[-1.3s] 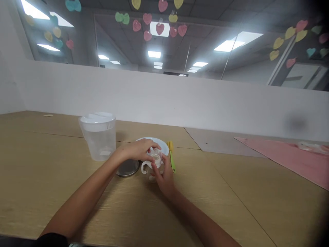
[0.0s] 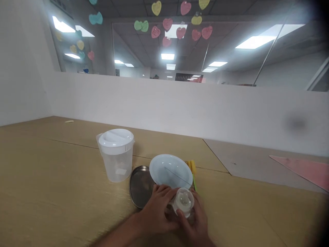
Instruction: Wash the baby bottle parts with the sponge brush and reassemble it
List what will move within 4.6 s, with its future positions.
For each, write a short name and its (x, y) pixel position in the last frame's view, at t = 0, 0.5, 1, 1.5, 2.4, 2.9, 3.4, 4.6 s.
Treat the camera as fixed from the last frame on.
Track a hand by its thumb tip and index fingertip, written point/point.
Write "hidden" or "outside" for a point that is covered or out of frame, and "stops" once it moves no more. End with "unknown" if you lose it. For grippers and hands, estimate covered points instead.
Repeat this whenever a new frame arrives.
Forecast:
baby bottle with white handles: (181, 215) (169, 213) (170, 207) (168, 208) (170, 212) (171, 210) (172, 211) (167, 211)
clear bottle cap: (184, 200) (176, 199) (177, 194) (175, 195) (179, 196) (198, 174) (182, 175) (162, 175)
white screw collar ring: (184, 204) (172, 202) (175, 200) (174, 201) (174, 205) (173, 198) (175, 199) (173, 201)
left hand: (180, 228)/(183, 192) (176, 219)/(177, 194) (173, 216)/(173, 191) (174, 214)/(171, 193) (175, 218)/(173, 194) (174, 218)/(170, 190) (175, 218)/(173, 191) (175, 220)/(171, 194)
right hand: (179, 207)/(183, 192) (177, 203)/(174, 188) (173, 197)/(174, 184) (170, 198)/(174, 183) (171, 194)/(177, 182) (192, 178)/(199, 167) (184, 182)/(178, 167) (165, 203)/(169, 191)

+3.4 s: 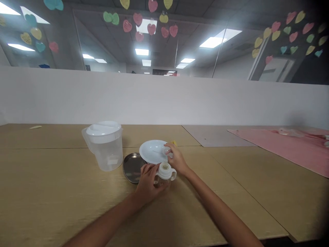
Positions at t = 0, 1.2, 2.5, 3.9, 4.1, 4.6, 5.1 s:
clear bottle cap: (168, 152) (152, 154) (152, 154) (152, 154) (152, 154) hidden hidden
white screw collar ring: (164, 169) (163, 169) (176, 147) (169, 150) (170, 151) (167, 155) (171, 154)
silicone nipple with straw: (165, 165) (164, 164) (181, 145) (172, 148) (174, 149) (170, 154) (175, 153)
left hand: (166, 182)/(162, 164) (166, 183)/(161, 167) (168, 182)/(163, 167) (168, 181)/(163, 164) (165, 179)/(158, 158) (173, 158)/(171, 148) (176, 158)/(176, 148)
right hand: (170, 156)/(164, 146) (157, 172)/(159, 164) (182, 146)/(179, 141) (169, 148)/(167, 144) (170, 149)/(169, 145) (170, 151)/(167, 150) (174, 149)/(173, 150)

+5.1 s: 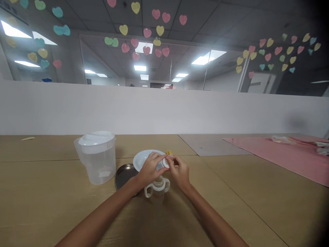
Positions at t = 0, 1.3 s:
white screw collar ring: (165, 163) (145, 164)
left hand: (169, 168)/(169, 157) (147, 166)/(145, 160)
right hand: (167, 158)/(166, 159) (162, 165)/(161, 162)

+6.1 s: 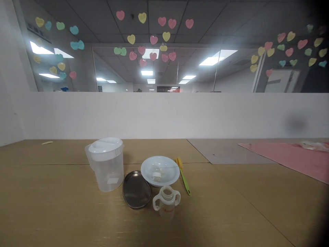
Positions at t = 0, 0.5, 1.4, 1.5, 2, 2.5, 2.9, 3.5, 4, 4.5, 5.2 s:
silicone nipple with straw: (164, 174) (164, 174) hidden hidden hidden hidden hidden hidden (158, 167) (158, 153) (168, 175)
yellow sponge brush with green handle: (183, 176) (183, 176) (188, 169) (192, 168) (190, 166) (187, 166) (186, 166) (184, 166) (184, 166) (182, 161) (183, 160)

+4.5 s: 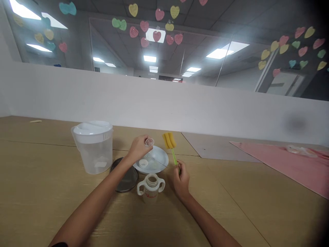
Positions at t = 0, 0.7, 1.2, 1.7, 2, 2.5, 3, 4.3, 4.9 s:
silicone nipple with straw: (150, 142) (157, 164) stops
clear plastic pitcher with white lid: (95, 147) (95, 147) (95, 147) (99, 146) (101, 136) (125, 133) (123, 135) (99, 144) (99, 144)
left hand: (150, 146)/(151, 144) (143, 142)/(147, 138) (89, 119)/(71, 113) (106, 138)/(86, 111) (121, 140)/(114, 110) (135, 144)/(132, 111) (138, 155)/(148, 123) (112, 129)/(86, 100) (154, 165)/(153, 162)

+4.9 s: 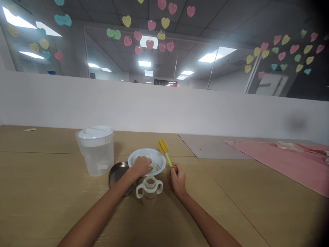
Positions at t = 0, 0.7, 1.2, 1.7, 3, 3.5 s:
white screw collar ring: (140, 164) (140, 164) (140, 164) (140, 164) (140, 164) (147, 164)
silicone nipple with straw: (155, 167) (151, 166) (145, 152) (152, 145) (125, 165) (121, 168)
yellow sponge brush with green handle: (167, 156) (163, 157) (162, 157) (157, 162) (167, 155) (167, 155)
left hand: (152, 168)/(151, 165) (148, 162)/(151, 166) (145, 151)/(145, 153) (148, 146)/(150, 145) (129, 160)/(127, 161) (148, 165)/(149, 160)

